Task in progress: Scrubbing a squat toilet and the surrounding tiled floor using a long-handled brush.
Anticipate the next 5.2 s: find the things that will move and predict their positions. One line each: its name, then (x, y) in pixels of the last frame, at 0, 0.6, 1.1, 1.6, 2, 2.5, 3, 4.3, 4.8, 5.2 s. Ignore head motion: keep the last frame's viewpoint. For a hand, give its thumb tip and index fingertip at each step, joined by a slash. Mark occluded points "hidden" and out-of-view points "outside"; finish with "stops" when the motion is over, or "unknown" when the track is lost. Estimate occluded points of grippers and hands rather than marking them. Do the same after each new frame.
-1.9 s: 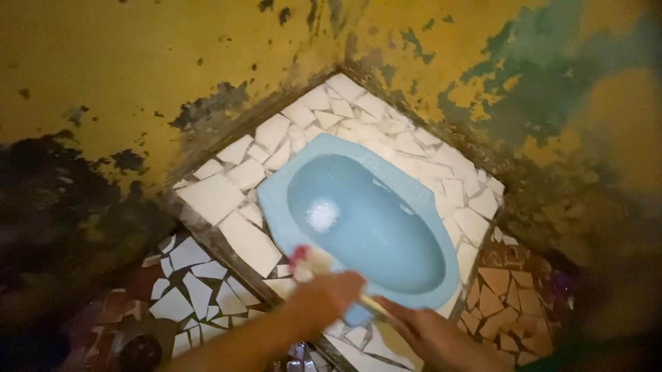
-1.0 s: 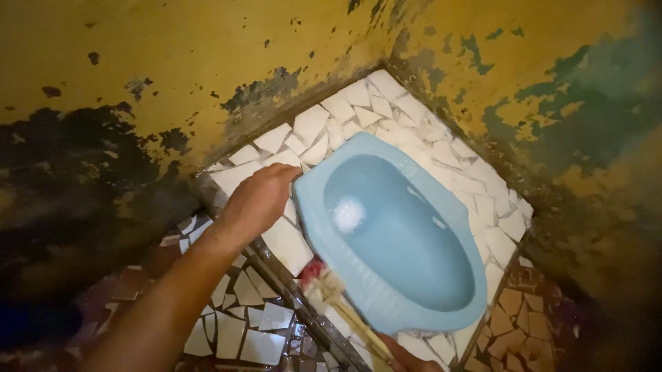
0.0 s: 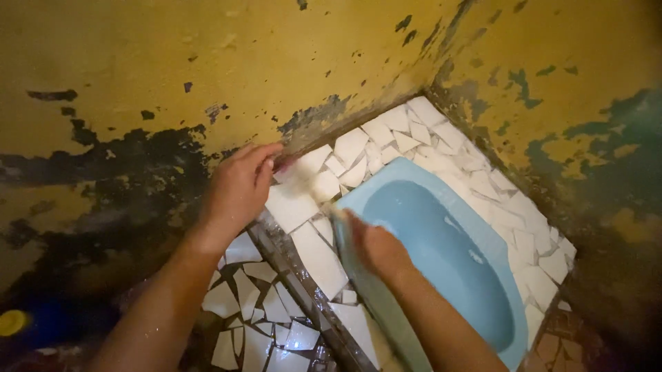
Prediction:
long-handled toilet brush with red-tipped bristles: (331, 210) (337, 232) (350, 252) (350, 216) (383, 180) (389, 176) (421, 160) (444, 143) (463, 183) (509, 244)
left hand: (270, 161)/(282, 150) (272, 170)/(281, 158) (284, 181)/(291, 164) (296, 192)/(301, 177) (330, 229)/(329, 201) (332, 224)/(331, 197) (326, 211)/(333, 188) (318, 207)/(330, 185) (318, 205)/(332, 180) (325, 203)/(331, 181)
right hand: (351, 241)/(344, 218) (364, 255)/(358, 238) (379, 273)/(373, 297) (364, 229)/(366, 242) (398, 207)/(391, 190) (414, 182)/(406, 199) (447, 167)/(439, 176) (455, 163)/(451, 152) (480, 209)/(476, 197) (522, 271)/(516, 261)

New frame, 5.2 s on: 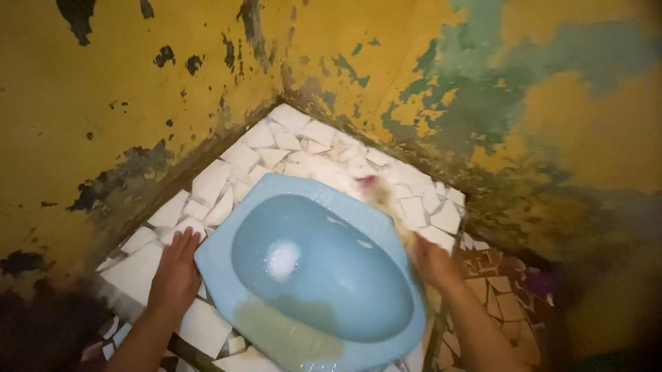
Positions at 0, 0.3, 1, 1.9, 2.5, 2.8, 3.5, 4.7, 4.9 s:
long-handled toilet brush with red-tipped bristles: (398, 223) (418, 236) (295, 199) (316, 137) (242, 204) (225, 229) (250, 230) (183, 298) (237, 359)
left hand: (195, 260)/(196, 235) (206, 259)/(199, 240) (239, 274)/(226, 243) (244, 238)/(238, 212) (235, 236)/(236, 210) (199, 260)/(207, 227) (128, 302)/(141, 278) (103, 285)/(114, 259) (100, 283)/(115, 261)
right hand: (414, 245)/(412, 236) (425, 253)/(423, 249) (313, 226)/(308, 205) (321, 145)/(324, 147) (278, 207)/(274, 201) (258, 237)/(251, 224) (261, 258)/(263, 248) (222, 337)/(208, 297) outside

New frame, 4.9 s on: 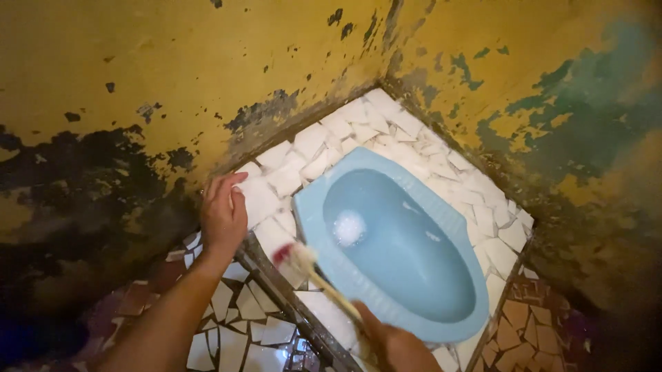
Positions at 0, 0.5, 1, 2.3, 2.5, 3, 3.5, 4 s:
long-handled toilet brush with red-tipped bristles: (328, 288) (319, 274) (305, 264) (284, 209) (305, 194) (313, 185) (313, 199) (377, 168)
left hand: (235, 191)/(247, 177) (283, 192)/(296, 180) (288, 194)/(302, 183) (227, 194)/(244, 174) (220, 195)/(237, 175) (221, 197)/(238, 179) (250, 206)/(269, 192) (327, 226)/(337, 209)
right hand: (352, 323)/(351, 312) (351, 319)/(343, 286) (325, 291)/(320, 269) (325, 227)/(312, 211) (332, 224)/(323, 201) (337, 208)/(328, 192) (362, 200)/(360, 195) (395, 195)/(389, 185)

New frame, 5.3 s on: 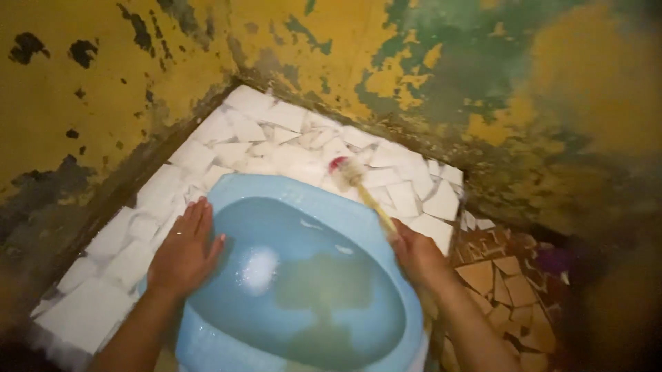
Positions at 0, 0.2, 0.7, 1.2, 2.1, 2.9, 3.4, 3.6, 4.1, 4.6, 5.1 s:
long-handled toilet brush with red-tipped bristles: (372, 205) (443, 203) (440, 249) (443, 277) (213, 279) outside (242, 367) outside outside outside outside
left hand: (222, 233)/(207, 201) (219, 240)/(204, 209) (228, 270)/(210, 235) (236, 284)/(222, 248) (130, 298)/(127, 263) outside/(239, 362) outside outside outside outside outside
right hand: (396, 235)/(397, 218) (450, 231)/(447, 223) (468, 285)/(460, 267) (462, 323)/(457, 301) (247, 310)/(247, 282) outside/(291, 370) outside outside outside outside outside

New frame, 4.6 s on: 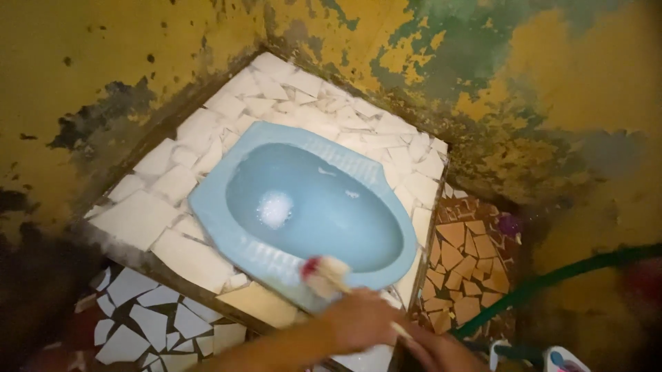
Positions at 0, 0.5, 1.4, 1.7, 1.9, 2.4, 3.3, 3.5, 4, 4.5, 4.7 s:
long-handled toilet brush with red-tipped bristles: (367, 306) (423, 312) (437, 247) (427, 266) (424, 267) (436, 288) (415, 234) (435, 287) (421, 224) (418, 219) (411, 209)
left hand: (398, 330)/(392, 329) (449, 341)/(451, 332) (448, 270)/(449, 266) (430, 292)/(435, 281) (423, 284)/(440, 267) (442, 307)/(455, 300) (410, 241)/(421, 239) (452, 290)/(447, 264) (418, 241)/(422, 237) (414, 228)/(417, 224) (410, 220)/(410, 222)
right hand: (409, 343)/(399, 320) (459, 342)/(451, 342) (451, 283)/(444, 266) (446, 306)/(441, 278) (443, 304)/(435, 280) (451, 331)/(445, 317) (424, 266)/(413, 261) (444, 330)/(432, 323) (434, 255)/(423, 258) (438, 245)/(425, 251) (426, 238)/(414, 239)

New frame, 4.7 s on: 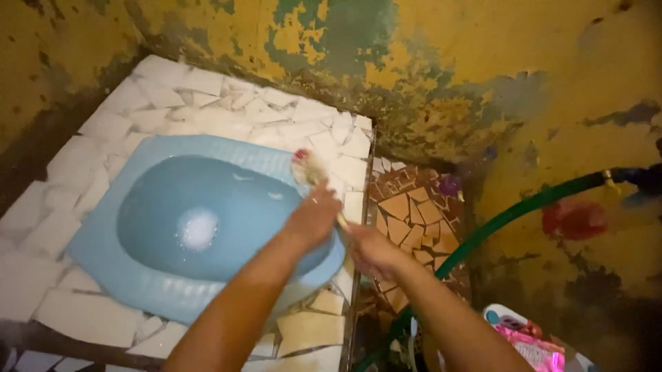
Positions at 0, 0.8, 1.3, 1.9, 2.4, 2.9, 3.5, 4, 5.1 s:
long-handled toilet brush with red-tipped bristles: (332, 205) (321, 247) (287, 223) (209, 277) (287, 243) (242, 270) (253, 260) (274, 267) (288, 245)
left hand: (334, 217)/(336, 218) (313, 282)/(328, 246) (185, 272)/(188, 233) (152, 270)/(156, 239) (179, 276)/(187, 249) (139, 279)/(148, 254) (137, 283)/(149, 260) (147, 277)/(157, 255) (249, 290)/(256, 284)
right hand: (351, 232)/(341, 235) (341, 270)/(333, 254) (305, 229)/(311, 232) (248, 295)/(236, 280) (296, 263)/(307, 278) (286, 286)/(268, 260) (284, 264)/(282, 252) (305, 267)/(309, 266) (312, 284)/(303, 260)

